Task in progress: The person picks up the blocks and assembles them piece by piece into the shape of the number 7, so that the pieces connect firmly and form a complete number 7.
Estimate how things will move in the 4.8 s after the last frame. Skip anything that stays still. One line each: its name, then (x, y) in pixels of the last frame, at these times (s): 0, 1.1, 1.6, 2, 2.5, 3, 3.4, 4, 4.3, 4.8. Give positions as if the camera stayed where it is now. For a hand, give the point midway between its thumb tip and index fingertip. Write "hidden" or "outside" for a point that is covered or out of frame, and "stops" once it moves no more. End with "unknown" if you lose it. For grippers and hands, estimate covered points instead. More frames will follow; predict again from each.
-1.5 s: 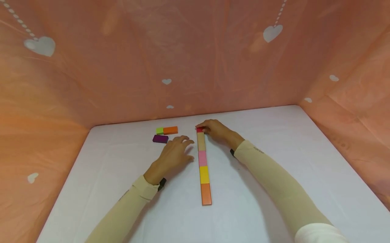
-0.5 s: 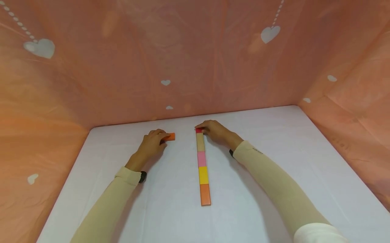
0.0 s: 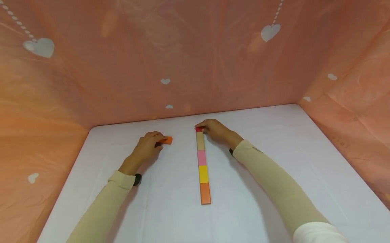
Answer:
orange rectangular block: (166, 140) (168, 139) (169, 136) (172, 134) (173, 132) (176, 131) (179, 131) (184, 129) (186, 129) (188, 128)
left hand: (162, 143) (166, 139) (168, 135) (170, 134) (170, 133) (174, 131) (177, 130) (182, 130) (184, 129) (186, 128)

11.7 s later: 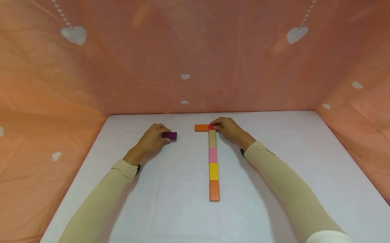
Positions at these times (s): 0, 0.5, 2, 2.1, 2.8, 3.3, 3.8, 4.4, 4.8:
purple rectangular block: (169, 136) (177, 131) (189, 127) stops
left hand: (168, 137) (175, 132) (188, 127) stops

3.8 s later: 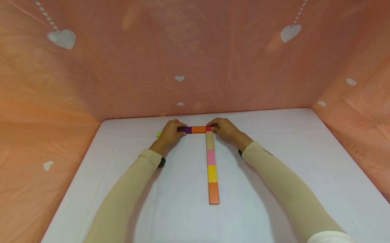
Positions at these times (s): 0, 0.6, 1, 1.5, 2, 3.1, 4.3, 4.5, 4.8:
small lime green block: (160, 134) (160, 134) (160, 134) (160, 134) (161, 134) (166, 132) (174, 130) stops
left hand: (184, 131) (184, 130) (182, 130) (165, 134) (160, 135) (164, 133) (172, 131) stops

